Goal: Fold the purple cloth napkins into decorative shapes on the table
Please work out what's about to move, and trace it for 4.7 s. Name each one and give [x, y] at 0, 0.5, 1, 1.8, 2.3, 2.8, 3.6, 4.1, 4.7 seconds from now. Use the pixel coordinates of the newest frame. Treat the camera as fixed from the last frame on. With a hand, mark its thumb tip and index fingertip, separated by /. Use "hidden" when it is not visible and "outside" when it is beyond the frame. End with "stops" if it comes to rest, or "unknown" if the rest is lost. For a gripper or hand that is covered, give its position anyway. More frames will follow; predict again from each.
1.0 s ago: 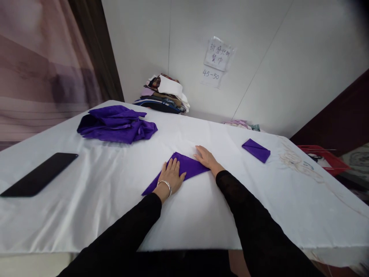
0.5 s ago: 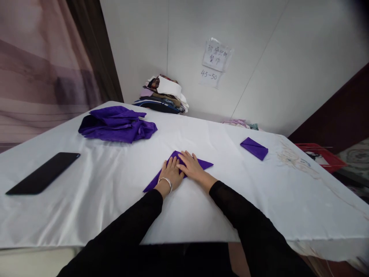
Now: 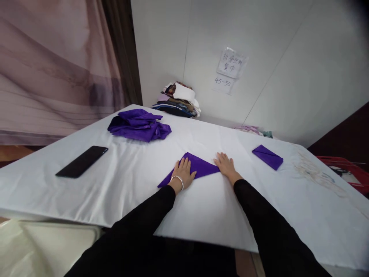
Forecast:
left hand: [196, 171]/[190, 161] [191, 171]/[192, 161] [183, 171]/[180, 161] [191, 177]/[187, 162] [165, 184]/[166, 172] [187, 180]/[183, 165] [200, 175]/[192, 160] [198, 176]/[190, 163] unknown
right hand: [215, 160]/[218, 154] [182, 165]/[182, 155] [186, 164]/[187, 155] [187, 165]/[187, 155] unknown

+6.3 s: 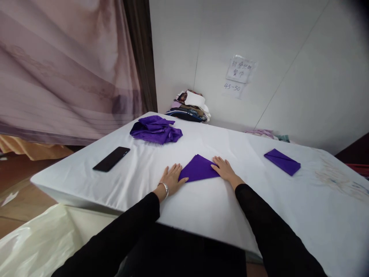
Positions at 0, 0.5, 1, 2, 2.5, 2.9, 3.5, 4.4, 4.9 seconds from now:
left hand: [188, 178]/[183, 166] [186, 175]/[188, 170] [182, 175]/[186, 170] [182, 175]/[186, 171] [183, 173]/[184, 169] [202, 172]/[200, 163] [206, 177]/[199, 165] [208, 179]/[200, 165] [191, 184]/[185, 170]
right hand: [212, 165]/[213, 158] [203, 163]/[202, 156] [202, 159]/[200, 154] [197, 164]/[197, 157] [194, 168]/[195, 160] [194, 170]/[194, 161] [204, 165]/[205, 157] [200, 165]/[199, 158] [197, 167]/[198, 159]

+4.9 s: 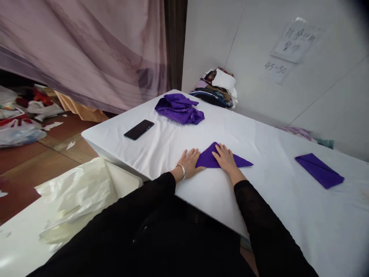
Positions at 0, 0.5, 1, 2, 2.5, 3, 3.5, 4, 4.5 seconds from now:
purple cloth napkin: [214, 157] [227, 155] [227, 154] [224, 152] [223, 152] [226, 154] stops
left hand: [206, 168]/[202, 153] [201, 156]/[201, 152] [201, 155]/[200, 154] [198, 150]/[197, 152] [197, 149]/[196, 152] [195, 148]/[195, 150] [226, 164]/[222, 150] [211, 158]/[205, 146] [232, 156]/[227, 145]
right hand: [214, 152]/[216, 145] [224, 149]/[228, 145] stops

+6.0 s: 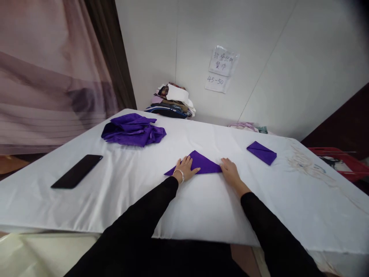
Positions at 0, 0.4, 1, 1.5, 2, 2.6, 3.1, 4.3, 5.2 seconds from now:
purple cloth napkin: [197, 164] [196, 169] [196, 176] [198, 178] [204, 173] stops
left hand: [199, 168]/[193, 159] [199, 172]/[191, 167] [185, 173]/[188, 173] [183, 173]/[189, 171] [184, 172]/[186, 171] [188, 167]/[187, 171] [187, 166]/[186, 169] [182, 167]/[184, 165] [210, 177]/[210, 165]
right hand: [221, 165]/[220, 160] [210, 174]/[206, 167] [190, 194]/[183, 191] [194, 199]/[187, 197] [215, 174]/[213, 172] [214, 161]/[215, 157] [215, 161]/[214, 161] [216, 161]/[214, 161] [195, 161]/[196, 154]

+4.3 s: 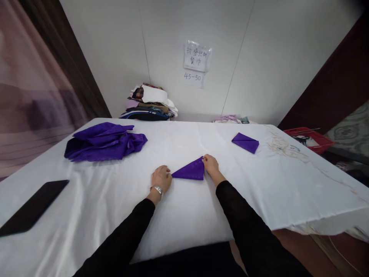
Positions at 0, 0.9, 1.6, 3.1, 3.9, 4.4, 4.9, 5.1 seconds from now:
left hand: [169, 174]/[171, 171] [200, 178]/[198, 165] [199, 178]/[192, 165] [181, 164]/[174, 158] [179, 159]/[174, 154] [183, 164]/[179, 157] stops
right hand: [204, 160]/[202, 160] [182, 164]/[183, 157] [188, 158]/[189, 151] [190, 160]/[193, 154] [189, 160]/[193, 154] [180, 157]/[185, 149] [179, 160]/[181, 153] [181, 161]/[182, 153]

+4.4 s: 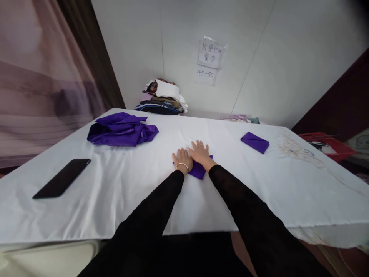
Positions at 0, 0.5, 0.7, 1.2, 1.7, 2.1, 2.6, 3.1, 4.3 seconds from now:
left hand: [191, 157]/[187, 150] [190, 157]/[187, 150] [190, 156]/[186, 150] [184, 156]/[179, 150] [193, 155]/[188, 150] [193, 159]/[190, 152] [192, 159]/[189, 152] [191, 157]/[187, 151] [193, 158]/[185, 153]

